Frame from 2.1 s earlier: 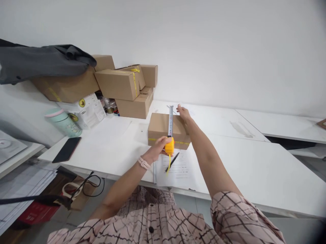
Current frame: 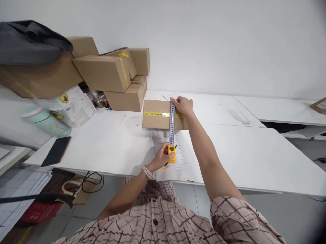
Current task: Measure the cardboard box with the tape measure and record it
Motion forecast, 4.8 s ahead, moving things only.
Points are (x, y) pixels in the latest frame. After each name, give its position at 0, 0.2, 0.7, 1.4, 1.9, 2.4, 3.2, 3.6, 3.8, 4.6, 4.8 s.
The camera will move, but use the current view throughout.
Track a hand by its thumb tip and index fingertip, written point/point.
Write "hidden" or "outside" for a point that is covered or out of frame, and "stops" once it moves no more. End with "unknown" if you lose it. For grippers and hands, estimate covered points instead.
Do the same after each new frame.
cardboard box with yellow tape: (164, 115) (164, 115) (165, 126) (167, 122) stops
yellow tape measure: (172, 154) (171, 154) (161, 179) (161, 179) (160, 175) (151, 155) (144, 147) stops
black pen: (174, 150) (174, 150) (174, 150) (174, 150) (174, 150) (172, 157) (176, 157) (162, 154) (166, 154) stops
left hand: (176, 153)/(173, 148) (173, 153)/(172, 148) (164, 186)/(165, 172) (164, 185)/(165, 171) (163, 182)/(158, 161) (155, 161)/(149, 146) (159, 173)/(159, 164) stops
right hand: (171, 97)/(175, 105) (171, 96)/(175, 105) (170, 118)/(175, 115) (184, 139)/(176, 143) (163, 155)/(171, 161) (171, 154)/(175, 151) (175, 159)/(174, 158) (157, 151)/(157, 150) (160, 149)/(160, 151) (158, 152)/(162, 157) (158, 152)/(161, 157)

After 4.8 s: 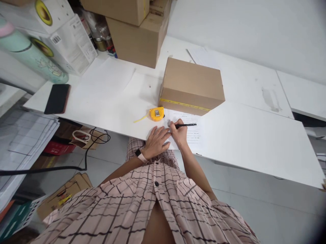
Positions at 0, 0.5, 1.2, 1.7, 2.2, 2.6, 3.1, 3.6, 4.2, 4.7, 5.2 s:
yellow tape measure: (157, 114) (157, 114) (157, 114) (157, 114) (157, 114) (157, 114) (157, 114) (157, 114) (159, 114) (182, 122) (155, 61)
black pen: (183, 125) (183, 125) (184, 125) (184, 124) (184, 125) (184, 124) (184, 124) (188, 125) (188, 131) (200, 139) (200, 139)
right hand: (172, 122)/(175, 127) (172, 122)/(175, 127) (172, 122)/(175, 127) (173, 122)/(176, 127) (173, 123)/(175, 127) (173, 122)/(176, 127) (174, 122)/(176, 126) (177, 121)/(179, 126) (196, 129)/(193, 122) (198, 118)/(191, 123) (241, 71)/(235, 81)

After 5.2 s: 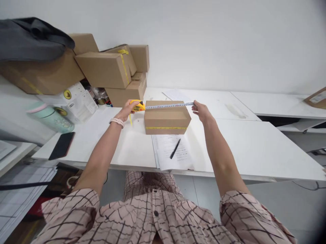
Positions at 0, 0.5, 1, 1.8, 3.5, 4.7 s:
yellow tape measure: (137, 106) (136, 107) (137, 108) (136, 108) (171, 135) (142, 121)
left hand: (140, 103)/(138, 103) (138, 101)/(138, 104) (138, 102)/(138, 104) (137, 102)/(137, 104) (174, 127)/(176, 133) (142, 115)/(143, 116)
right hand: (193, 101)/(192, 106) (185, 108)/(186, 112) stops

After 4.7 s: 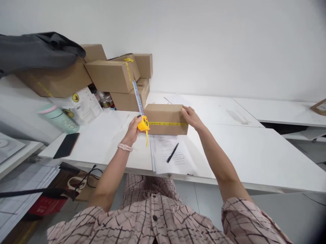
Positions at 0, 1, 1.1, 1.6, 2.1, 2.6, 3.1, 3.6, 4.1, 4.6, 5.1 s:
cardboard box with yellow tape: (166, 120) (164, 110) (164, 110) (164, 111) (163, 118) stops
yellow tape measure: (143, 124) (163, 141) (164, 142) (163, 144) (158, 161) (160, 162) (159, 159) (160, 140) stops
black pen: (173, 152) (173, 152) (173, 152) (173, 152) (173, 152) (173, 152) (172, 154) (176, 157) (180, 155) (176, 155) (165, 148)
left hand: (143, 118)/(144, 119) (166, 138)/(165, 137) (167, 140)/(166, 138) (167, 144)/(166, 140) (162, 163)/(162, 156) (164, 168)/(163, 153) (162, 161)/(160, 148) (158, 143)/(165, 137) (159, 178)/(157, 162) (160, 176)/(158, 162) (158, 173)/(158, 162)
right hand: (182, 109)/(181, 107) (175, 94)/(176, 102) (173, 95)/(175, 102) (174, 94)/(175, 101) (172, 118)/(172, 117) (178, 116)/(177, 120) (171, 148)/(175, 148) (178, 153)/(177, 150) (184, 156)/(180, 154) (181, 153)/(179, 155) (163, 146)/(161, 148)

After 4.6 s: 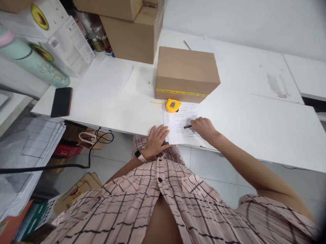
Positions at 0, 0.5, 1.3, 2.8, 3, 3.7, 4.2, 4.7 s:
black pen: (192, 126) (184, 119) (184, 122) (184, 122) (184, 122) (184, 122) (185, 122) (196, 122)
right hand: (199, 125)/(194, 126) (181, 116)/(177, 117) (171, 120)/(173, 124) (171, 120)/(174, 124) (171, 121)/(174, 124) (172, 120)/(174, 124) (173, 120)/(175, 124) (195, 119)/(192, 116)

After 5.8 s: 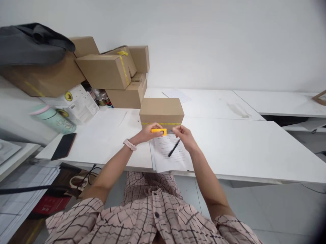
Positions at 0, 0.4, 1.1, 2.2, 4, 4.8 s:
yellow tape measure: (159, 131) (128, 100) (132, 103) (156, 132) (137, 123) (157, 138)
left hand: (163, 132)/(161, 128) (130, 93)/(127, 97) (136, 97)/(132, 100) (156, 124)/(160, 130) (135, 116)/(136, 119) (159, 133)/(160, 132)
right hand: (174, 126)/(176, 130) (187, 99)/(189, 104) (176, 103)/(178, 108) (171, 93)/(168, 95) (181, 105)/(177, 106) (172, 88)/(170, 96)

